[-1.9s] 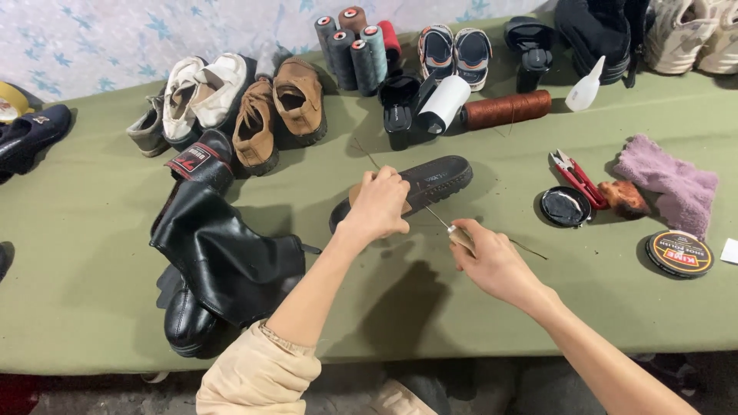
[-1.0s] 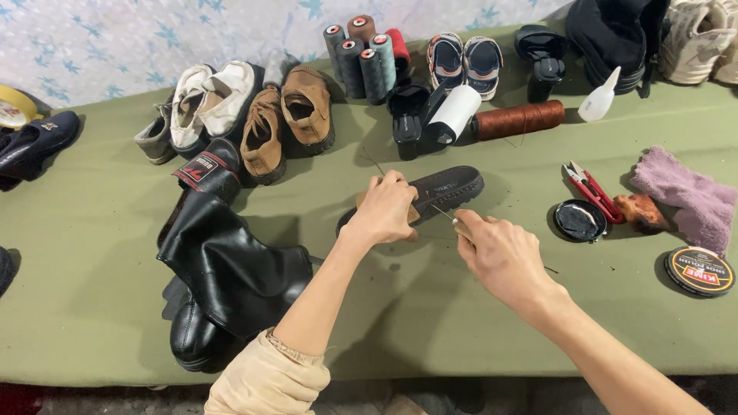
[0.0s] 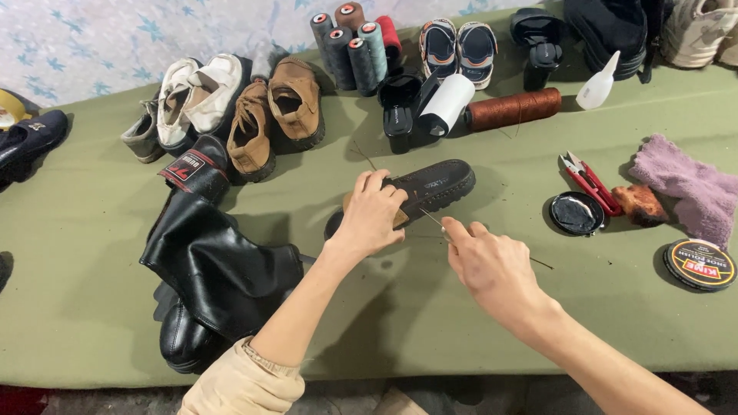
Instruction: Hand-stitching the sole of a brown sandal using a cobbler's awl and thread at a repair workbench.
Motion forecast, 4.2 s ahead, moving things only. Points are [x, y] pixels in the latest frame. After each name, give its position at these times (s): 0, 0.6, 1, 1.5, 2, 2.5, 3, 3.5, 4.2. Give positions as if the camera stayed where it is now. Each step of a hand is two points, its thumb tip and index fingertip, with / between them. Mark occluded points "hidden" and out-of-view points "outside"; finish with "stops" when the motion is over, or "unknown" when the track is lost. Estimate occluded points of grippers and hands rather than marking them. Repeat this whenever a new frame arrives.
black slide sandal with tan strap: [407, 197] [404, 202] [406, 202] [406, 204] [400, 180] [378, 207] [464, 224] [487, 237] [463, 238]
wooden-handled awl: [447, 232] [447, 237] [446, 239] [476, 219] [541, 190] [510, 187] [556, 233] [529, 261] [519, 263]
length of brown thread: [368, 160] [368, 160] [368, 160] [368, 160] [463, 230] [385, 263] [395, 272] [404, 280] [404, 276]
left hand: [402, 233]/[400, 201] [393, 231]/[400, 202] [396, 234]/[402, 204] [399, 236]/[402, 206] [378, 218]/[393, 178] [349, 219]/[379, 203] [433, 213]/[460, 209] [459, 224]/[474, 219] [394, 247]/[395, 252]
right hand: [460, 247]/[449, 224] [459, 254]/[452, 232] [458, 255]/[452, 233] [482, 236]/[483, 216] [521, 206]/[523, 191] [477, 203]/[488, 180] [534, 245]/[538, 241] [513, 273]/[527, 258] [522, 274]/[513, 246]

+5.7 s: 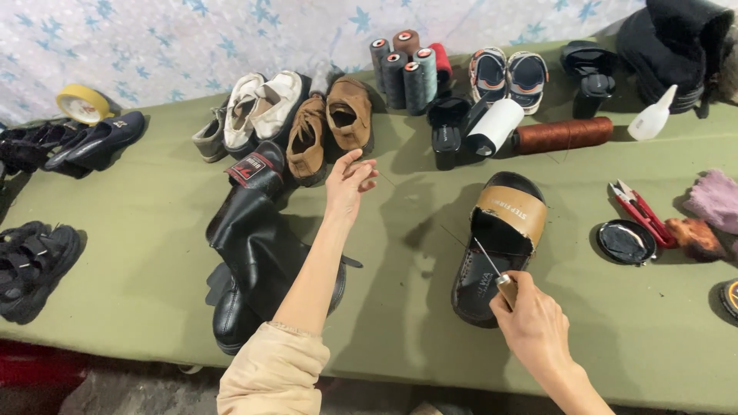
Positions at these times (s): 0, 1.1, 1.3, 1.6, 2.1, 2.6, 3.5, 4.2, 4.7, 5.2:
black slide sandal with tan strap: [499, 247] [499, 247] [499, 247] [506, 252] [513, 245] [514, 261] [520, 267] [520, 252] stops
wooden-handled awl: [506, 285] [505, 285] [506, 284] [542, 240] [560, 206] [563, 251] [497, 282] [497, 275] [487, 280] [496, 274]
length of brown thread: [398, 189] [421, 225] stops
left hand: [369, 165]/[361, 153] [406, 198]/[396, 172] [468, 278]/[444, 256] [476, 287]/[445, 256] [497, 309]/[459, 241] [458, 312]/[449, 245] [480, 316]/[463, 252] [487, 304]/[463, 244] [480, 307]/[458, 249] [480, 308]/[458, 250]
right hand: [506, 299]/[509, 284] [508, 301]/[509, 287] [507, 301]/[508, 285] [526, 251]/[541, 246] [519, 234]/[562, 182] [533, 259]/[568, 224] [504, 305]/[501, 271] [502, 298]/[503, 265] [501, 307]/[487, 275] [508, 300]/[496, 267]

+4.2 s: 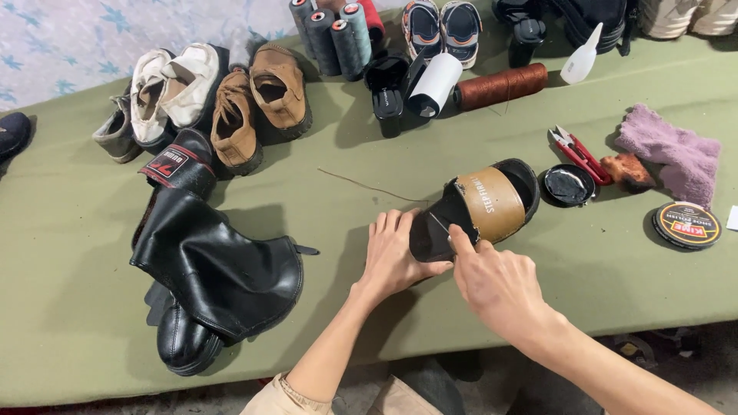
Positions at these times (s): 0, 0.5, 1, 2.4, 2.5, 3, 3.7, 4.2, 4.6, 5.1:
black slide sandal with tan strap: [474, 212] [473, 211] [472, 211] [463, 193] [464, 192] [470, 202] [463, 194] [457, 190] [460, 202] [458, 203]
wooden-handled awl: [454, 237] [445, 245] [453, 237] [455, 248] [456, 249] [477, 263] [471, 244] [460, 230] [452, 225] [448, 219]
left hand: [449, 268]/[418, 212] [442, 272]/[414, 217] [442, 273]/[414, 218] [399, 232]/[409, 206] [399, 230]/[411, 208] [397, 233]/[418, 210] [422, 234]/[410, 200] [427, 244]/[401, 195] [434, 260]/[406, 206] [435, 258]/[406, 207]
right hand: [462, 260]/[459, 226] [462, 269]/[445, 240] [468, 261]/[453, 230] [457, 262]/[460, 242] [457, 262]/[460, 246] [477, 281]/[491, 280] [469, 261]/[490, 268] [471, 247]/[457, 223] [464, 242]/[455, 222] [453, 233]/[453, 222]

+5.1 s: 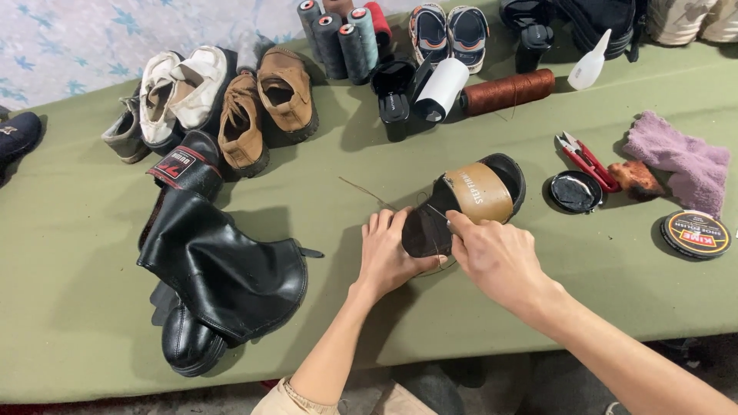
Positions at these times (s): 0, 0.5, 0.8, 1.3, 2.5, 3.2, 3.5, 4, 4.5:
wooden-handled awl: [452, 225] [451, 226] [448, 226] [438, 223] [448, 247] stops
length of brown thread: [378, 199] [378, 199] [378, 199] [378, 199] [366, 193] [416, 197] stops
left hand: [438, 264]/[410, 211] [438, 265]/[410, 213] [440, 266]/[412, 213] [438, 270]/[412, 215] [422, 183]/[427, 191] [411, 182]/[414, 162] [413, 181]/[412, 157] [431, 187]/[424, 160] [427, 189]/[421, 171]
right hand: [457, 239]/[457, 227] [457, 240]/[455, 222] [459, 243]/[450, 218] [454, 254]/[444, 217] [449, 262]/[452, 219] [447, 263]/[446, 220] stops

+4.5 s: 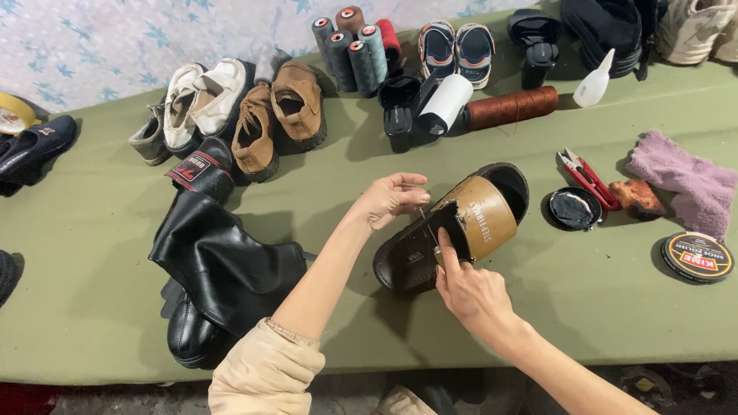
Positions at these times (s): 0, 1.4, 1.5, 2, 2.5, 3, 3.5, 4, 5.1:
wooden-handled awl: [439, 255] [440, 254] [440, 254] [439, 254] [440, 253] [440, 250] [437, 244] [438, 242] [456, 260]
length of brown thread: [419, 205] [411, 220] [412, 218] [417, 208] [425, 202] [405, 211] [393, 205] stops
left hand: [427, 199]/[423, 181] [405, 223]/[406, 223] [407, 220]/[407, 220] [411, 211]/[416, 207] [425, 198]/[429, 196] [405, 210]/[413, 207] [408, 234]/[415, 226] [411, 234]/[414, 227] [407, 233]/[401, 227]
right hand: [443, 271]/[441, 232] [441, 271]/[445, 232] [441, 271]/[445, 232] [444, 270]/[442, 232] [445, 271]/[442, 231] [444, 269]/[440, 234] [442, 261]/[440, 234] [441, 257]/[442, 235] [468, 261]/[450, 254]

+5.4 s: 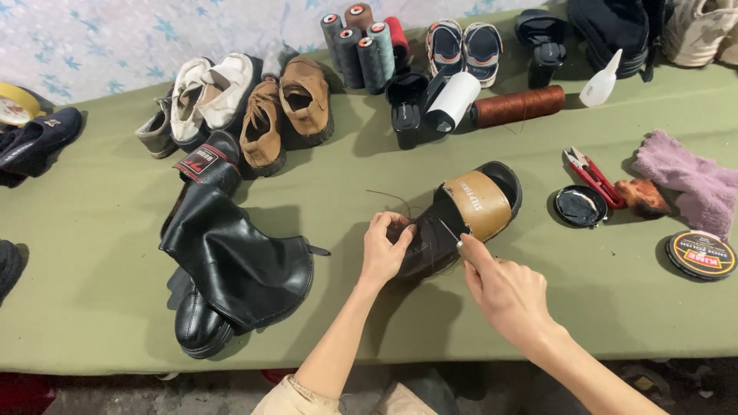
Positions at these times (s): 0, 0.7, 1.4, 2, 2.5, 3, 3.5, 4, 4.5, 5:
black slide sandal with tan strap: [454, 220] [461, 215] [447, 199] [451, 197] [449, 197] [445, 190] [447, 177] [443, 172] [450, 175] [455, 177]
wooden-handled awl: [464, 248] [456, 243] [459, 257] [460, 249] [455, 247] [466, 265] [532, 198] [531, 190] stops
length of brown thread: [400, 201] [397, 200] [427, 268] [434, 267] [434, 268] [438, 245] stops
left hand: [412, 227]/[407, 227] [415, 228]/[411, 229] [409, 222]/[407, 221] [412, 223]/[409, 223] [410, 220]/[407, 221] [407, 208]/[404, 206] [410, 201]/[409, 203] [412, 199]/[409, 201] [418, 205]/[415, 207] [421, 209]/[418, 210]
right hand: [474, 268]/[468, 242] [458, 261]/[457, 240] [457, 264]/[450, 256] [460, 251]/[452, 250] [453, 244]/[444, 244] [471, 261]/[446, 261] [507, 203]/[516, 173] outside [459, 249]/[451, 238] [454, 197]/[456, 194]

